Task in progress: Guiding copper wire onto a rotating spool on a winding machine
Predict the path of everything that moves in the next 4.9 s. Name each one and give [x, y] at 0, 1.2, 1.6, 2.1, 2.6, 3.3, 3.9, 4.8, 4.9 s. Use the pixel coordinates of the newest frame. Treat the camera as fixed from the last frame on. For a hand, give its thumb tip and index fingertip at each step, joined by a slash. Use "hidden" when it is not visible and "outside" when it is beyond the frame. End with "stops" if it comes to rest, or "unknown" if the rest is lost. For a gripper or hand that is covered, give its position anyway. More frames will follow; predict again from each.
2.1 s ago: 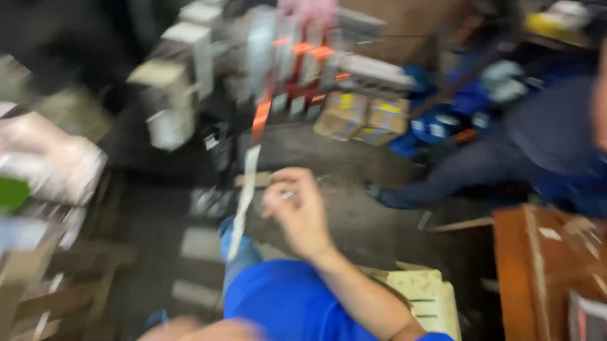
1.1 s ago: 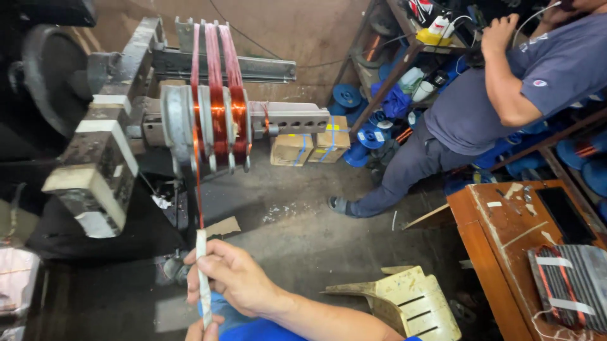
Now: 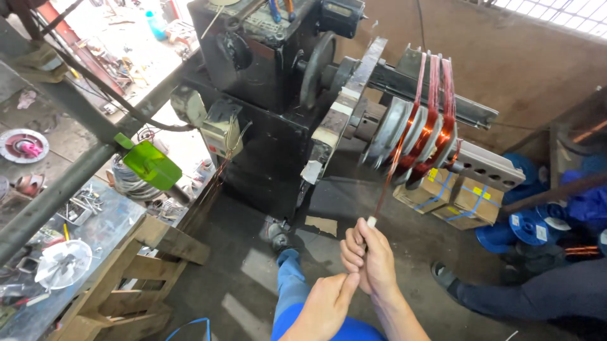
white wire guide sleeve: [365, 244] [364, 233] [366, 234] [369, 230] [375, 222] [365, 224] [366, 212] [364, 222] [373, 209]
copper wire strand: [383, 191] [391, 169] [394, 166] [398, 162] [402, 156] [392, 167] [389, 167] [387, 179] [402, 150]
left hand: [357, 274]/[341, 297] [361, 256]/[345, 282] [362, 257]/[347, 283] [364, 256]/[349, 281] [369, 248]/[354, 273] [359, 247]/[345, 271] [358, 235]/[350, 257] [355, 246]/[346, 268] [365, 234]/[352, 260]
right hand: [362, 218]/[361, 243] [367, 199]/[361, 232] [367, 200]/[363, 233] [371, 199]/[365, 238] [375, 193]/[373, 227] [368, 195]/[364, 228] [368, 186]/[363, 217] [366, 197]/[361, 228] [373, 182]/[371, 214]

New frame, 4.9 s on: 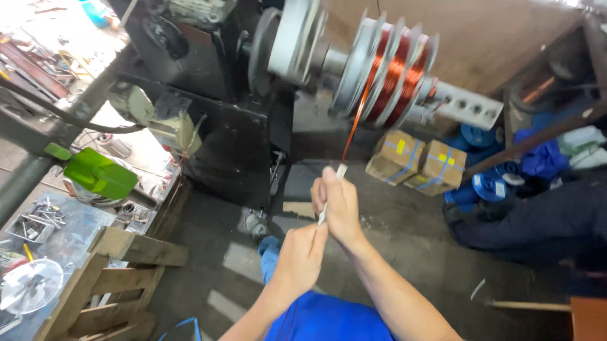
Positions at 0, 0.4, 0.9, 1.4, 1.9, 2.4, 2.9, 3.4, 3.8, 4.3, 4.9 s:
white wire guide sleeve: [330, 197] [319, 209] [322, 205] [317, 210] [315, 217] [317, 219] [314, 234] [319, 215] [315, 219] [315, 216] [318, 210]
copper wire strand: [353, 134] [335, 167] [336, 165] [330, 173] [333, 167] [341, 152] [329, 185] [339, 167] [334, 174] [330, 177] [343, 150]
left hand: [325, 224]/[314, 251] [317, 232]/[310, 254] [317, 234]/[311, 255] [311, 234]/[309, 252] [309, 241]/[305, 259] [311, 242]/[308, 258] [311, 256]/[308, 269] [311, 246]/[311, 258] [311, 245]/[307, 263] [311, 242]/[308, 261] [312, 236]/[308, 256]
right hand: [327, 170]/[328, 203] [320, 187]/[315, 216] [324, 184]/[320, 216] [317, 185]/[311, 217] [315, 193]/[313, 221] [317, 195]/[313, 223] [313, 211]/[311, 236] [318, 193]/[313, 222] [314, 198]/[313, 227] [313, 195]/[313, 224] [317, 185]/[318, 216]

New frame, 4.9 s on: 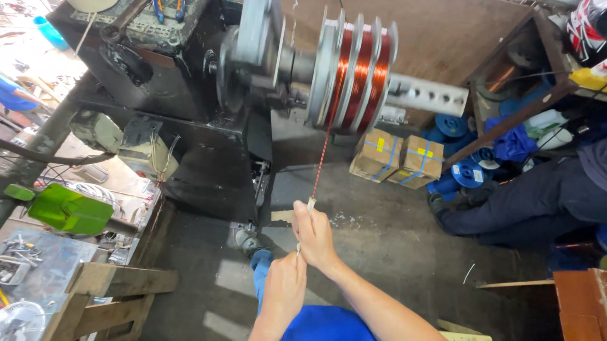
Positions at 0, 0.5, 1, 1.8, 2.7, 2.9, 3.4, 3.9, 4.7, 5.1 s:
white wire guide sleeve: [303, 226] [305, 224] [307, 206] [299, 234] [303, 230] [311, 206] [306, 223] [302, 233] [303, 223] [310, 206]
copper wire strand: [322, 163] [315, 184] [321, 164] [309, 195] [317, 188] [328, 145] [320, 176] [316, 187] [317, 178] [325, 159]
left hand: [300, 252]/[298, 273] [302, 250]/[301, 266] [304, 236]/[304, 253] [298, 257]/[297, 272] [302, 254]/[302, 271] [308, 238]/[306, 260] [304, 249]/[303, 269] [300, 257]/[298, 276] [299, 253]/[298, 266] [306, 239]/[301, 265]
right hand: [299, 203]/[304, 234] [301, 204]/[304, 233] [302, 185]/[307, 219] [295, 216]/[297, 238] [299, 208]/[299, 238] [304, 184]/[312, 218] [300, 201]/[305, 234] [299, 210]/[301, 241] [299, 201]/[298, 236] [305, 185]/[308, 223]

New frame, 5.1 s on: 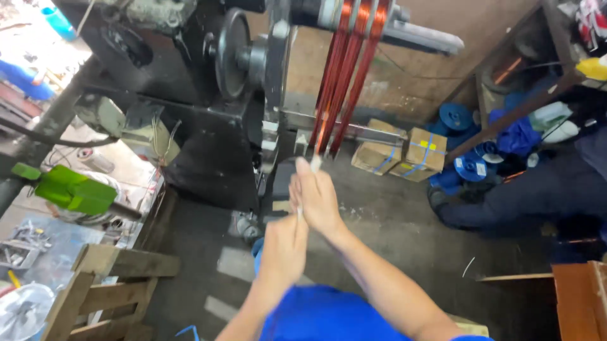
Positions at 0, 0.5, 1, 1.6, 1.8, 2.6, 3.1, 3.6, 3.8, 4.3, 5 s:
white wire guide sleeve: [306, 186] [298, 215] [298, 216] [291, 217] [289, 222] [297, 236] [302, 231] [303, 226] [301, 230] [299, 210] [305, 191]
copper wire strand: [322, 139] [312, 161] [312, 165] [302, 147] [301, 149] [313, 161] [319, 164] [319, 169] [314, 177] [312, 169] [321, 134]
left hand: [302, 218]/[297, 244] [295, 237]/[292, 252] [293, 243]/[304, 254] [282, 248]/[289, 260] [282, 253]/[290, 264] [295, 265]/[302, 278] [299, 259]/[305, 275] [300, 253]/[306, 267] [297, 255]/[303, 268] [294, 239]/[302, 254] [297, 220]/[300, 240]
right hand: [301, 164]/[303, 201] [293, 187]/[295, 218] [294, 194]/[294, 221] [290, 196]/[298, 222] [288, 201]/[295, 225] [292, 215]/[293, 243] [297, 209]/[300, 237] [299, 204]/[301, 234] [297, 210]/[302, 230] [296, 190]/[297, 220] [297, 163]/[304, 196]

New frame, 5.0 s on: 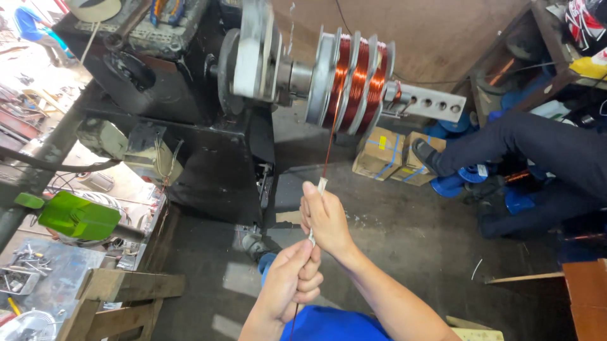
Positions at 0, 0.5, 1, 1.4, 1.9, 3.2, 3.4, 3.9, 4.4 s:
white wire guide sleeve: [316, 210] [314, 218] [311, 218] [314, 213] [314, 216] [309, 220] [312, 213] [305, 220] [309, 222]
copper wire strand: [329, 152] [324, 165] [320, 174] [326, 155] [324, 170] [319, 179] [324, 167] [316, 178] [325, 164]
right hand: [307, 182]/[315, 215] [305, 192]/[312, 224] [304, 195]/[311, 224] [305, 186]/[313, 218] [305, 192]/[312, 221] [305, 200]/[306, 226] [306, 191]/[312, 222] [300, 200]/[303, 228] [302, 201]/[308, 234]

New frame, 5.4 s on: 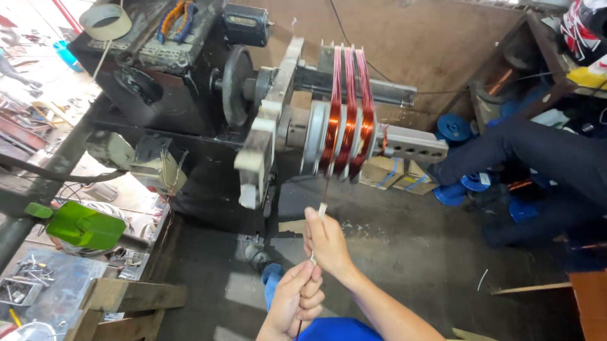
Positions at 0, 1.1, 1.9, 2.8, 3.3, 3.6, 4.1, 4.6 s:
white wire guide sleeve: [317, 234] [316, 216] [316, 207] [310, 227] [321, 215] [317, 215] [316, 227] [318, 229]
copper wire strand: [327, 185] [327, 165] [326, 157] [322, 173] [330, 163] [326, 170] [325, 176] [325, 182]
left hand: [311, 261]/[313, 277] [309, 248]/[314, 263] [312, 236]/[316, 251] [307, 254]/[311, 267] [317, 244]/[320, 261] [314, 243]/[318, 259] [310, 256]/[313, 273] [314, 261]/[317, 277]
right hand: [309, 209]/[314, 239] [308, 189]/[318, 220] [308, 182]/[317, 213] [303, 204]/[309, 232] [313, 191]/[322, 224] [309, 191]/[316, 223] [306, 201]/[317, 235] [308, 205]/[317, 233]

